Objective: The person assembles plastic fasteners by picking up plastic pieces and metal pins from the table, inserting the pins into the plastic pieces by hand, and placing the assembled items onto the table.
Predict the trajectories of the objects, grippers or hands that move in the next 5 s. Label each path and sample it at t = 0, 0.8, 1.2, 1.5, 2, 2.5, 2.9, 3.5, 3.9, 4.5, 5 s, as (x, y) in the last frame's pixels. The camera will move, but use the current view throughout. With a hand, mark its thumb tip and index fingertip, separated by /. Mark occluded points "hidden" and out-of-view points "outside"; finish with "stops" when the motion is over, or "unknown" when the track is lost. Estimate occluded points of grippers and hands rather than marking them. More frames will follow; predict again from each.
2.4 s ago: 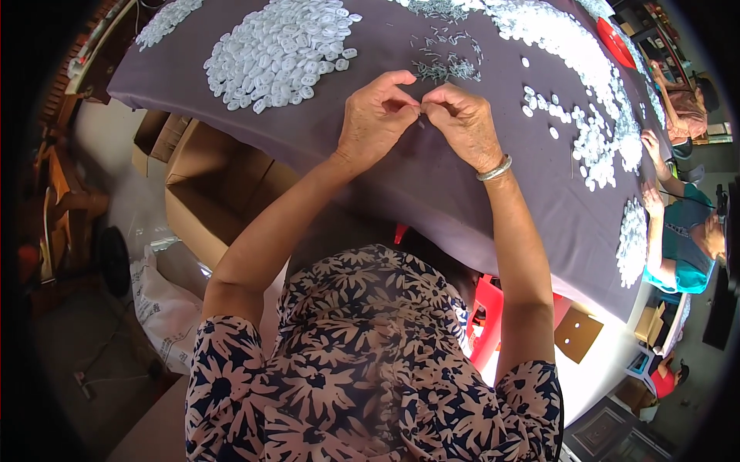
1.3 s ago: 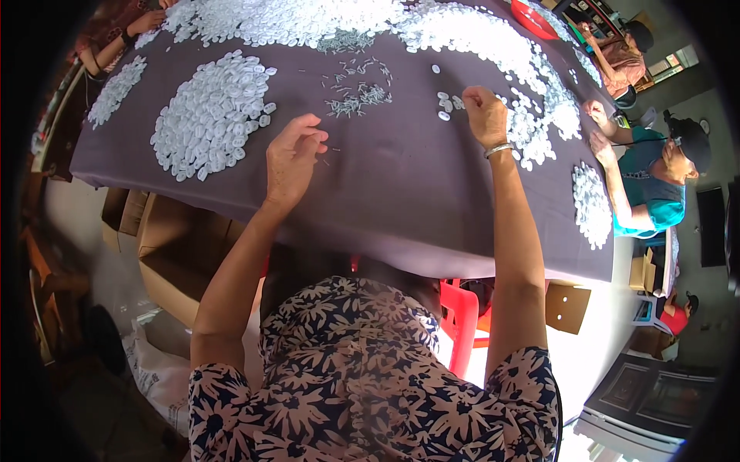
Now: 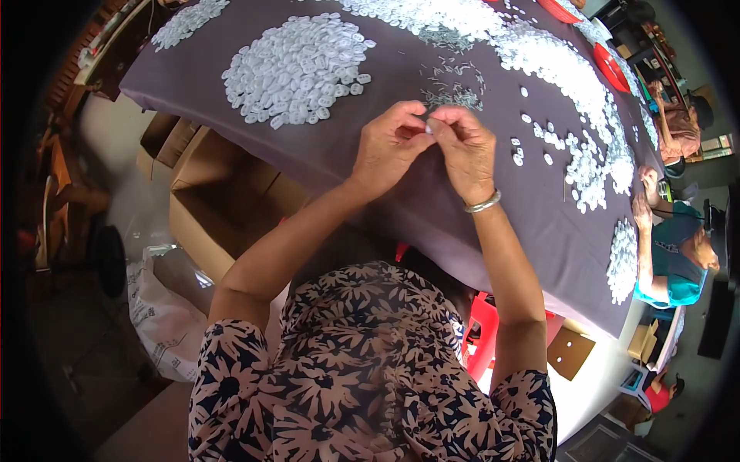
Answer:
white oval plastic fastener piece: (430, 127) (395, 110) stops
white oval plastic fastener piece: (516, 142) (480, 133) (457, 128) (432, 135) (428, 143) (425, 134) (425, 138) (427, 142) (430, 143) (426, 137) (414, 123)
left hand: (428, 136)/(424, 110) (389, 111)/(389, 101) (410, 118)/(408, 114) (415, 135)/(416, 122) (416, 140)/(416, 135) (418, 131)/(418, 120) (419, 133)/(420, 123) (420, 138)/(422, 127) (424, 138)/(422, 117) (419, 135)/(420, 115) (410, 123)/(407, 98)
right hand: (434, 122)/(431, 116) (509, 138)/(516, 138) (451, 127)/(459, 128) (426, 131)/(428, 135) (429, 133)/(426, 139) (436, 133)/(428, 134) (433, 135)/(428, 136) (432, 134)/(428, 138) (435, 136)/(425, 131) (434, 133)/(430, 135) (430, 123)/(429, 127)

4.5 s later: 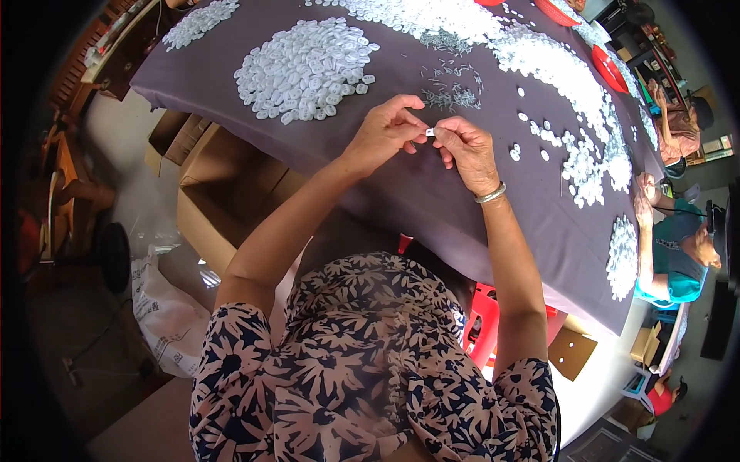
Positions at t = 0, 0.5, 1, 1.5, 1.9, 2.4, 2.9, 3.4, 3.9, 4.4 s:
white oval plastic fastener piece: (430, 132) (420, 119) (419, 128) (427, 130) (427, 132) (425, 131) (424, 130) (422, 129) (415, 119) (416, 116)
left hand: (425, 132)/(425, 114) (416, 121)/(413, 97) (413, 127)/(410, 101) (420, 130)/(417, 100) (420, 132)/(412, 95) (418, 131)/(408, 93) (417, 129)/(406, 94) (418, 127)/(410, 99) (408, 120)/(414, 113) (410, 119)/(411, 99)
right hand: (438, 130)/(434, 132) (435, 121)/(434, 125) (434, 128)/(434, 127) (435, 114)/(432, 104) (433, 122)/(429, 110) (430, 123)/(426, 107) (430, 122)/(425, 105) (505, 97)/(497, 97) (428, 119)/(427, 118) (419, 114)/(417, 118)

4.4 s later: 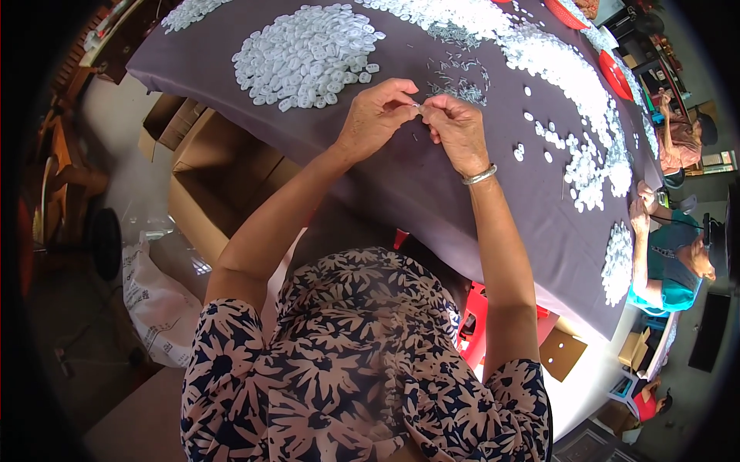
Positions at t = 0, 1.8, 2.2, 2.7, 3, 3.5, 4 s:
white oval plastic fastener piece: (420, 109) (426, 116) (425, 116) (421, 119) (422, 120) (423, 116) (387, 74)
small metal pin: (421, 107) (427, 112) (426, 113) (420, 114) (421, 116) (424, 110) (386, 67)
left hand: (413, 112)/(415, 91) (424, 117)/(414, 88) (420, 116)/(411, 88) (418, 116)/(406, 88) (419, 117)/(406, 87) (416, 113)/(405, 87) (379, 75)/(364, 52)
right hand: (423, 107)/(421, 111) (429, 106)/(426, 108) (428, 108)/(425, 110) (426, 110)/(421, 112) (424, 114)/(420, 116) (447, 102)/(433, 105) (434, 102)/(432, 104)

